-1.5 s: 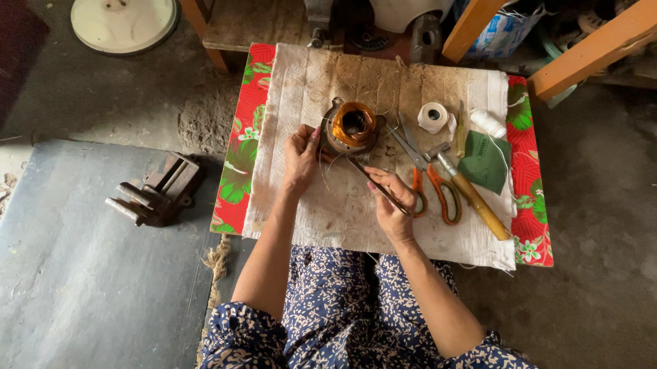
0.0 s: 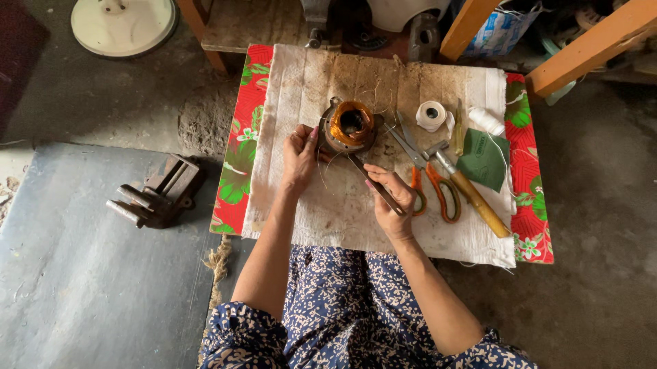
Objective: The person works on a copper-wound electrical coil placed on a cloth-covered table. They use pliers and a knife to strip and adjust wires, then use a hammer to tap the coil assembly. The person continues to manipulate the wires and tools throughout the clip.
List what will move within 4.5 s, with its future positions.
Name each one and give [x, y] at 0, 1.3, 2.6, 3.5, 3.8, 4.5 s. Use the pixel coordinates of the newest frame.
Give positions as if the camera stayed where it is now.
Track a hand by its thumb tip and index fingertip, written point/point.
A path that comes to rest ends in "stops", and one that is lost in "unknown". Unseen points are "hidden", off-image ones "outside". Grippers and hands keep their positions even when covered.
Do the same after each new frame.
flat metal knife blade: [377, 184] [381, 179] [373, 188] [387, 183] [397, 179] [391, 170]
right hand: [369, 184]/[369, 175] [377, 175]/[376, 166] [369, 181]/[367, 172] [383, 180]/[380, 168] [390, 177]/[389, 168] [382, 166]/[384, 163]

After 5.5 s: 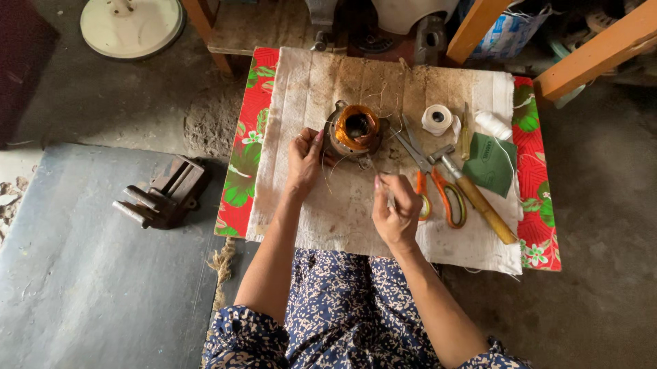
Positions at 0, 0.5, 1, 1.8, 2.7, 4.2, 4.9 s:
flat metal knife blade: [383, 184] [382, 186] [389, 177] [389, 161] stops
right hand: [377, 180]/[381, 179] [381, 181]/[379, 172] [388, 175]/[381, 164] [383, 163]/[381, 159] [382, 164]/[380, 160] [381, 162]/[379, 157] [378, 164]/[374, 159]

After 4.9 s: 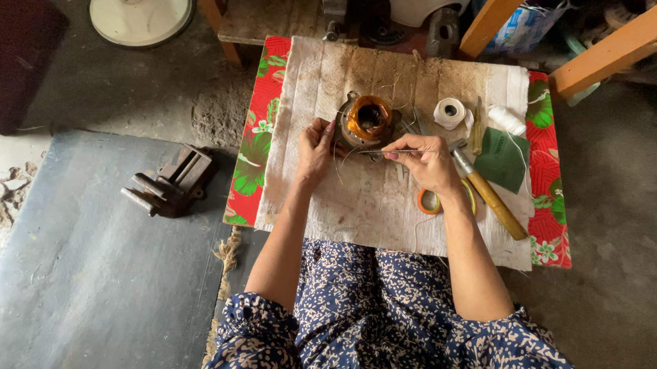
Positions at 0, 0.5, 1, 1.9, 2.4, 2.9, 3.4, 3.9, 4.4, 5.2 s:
flat metal knife blade: [396, 152] [401, 153] [408, 153] [413, 175] [428, 163] [410, 170] [382, 187] [387, 185] [381, 187] [383, 182]
right hand: [389, 157]/[384, 152] [395, 157]/[390, 151] [399, 158]/[395, 153] [416, 181]/[413, 163] [425, 164]/[427, 153] [405, 171]/[404, 161] [384, 182]/[379, 168] [386, 178]/[383, 164] [381, 179]/[374, 165] [377, 176]/[375, 160]

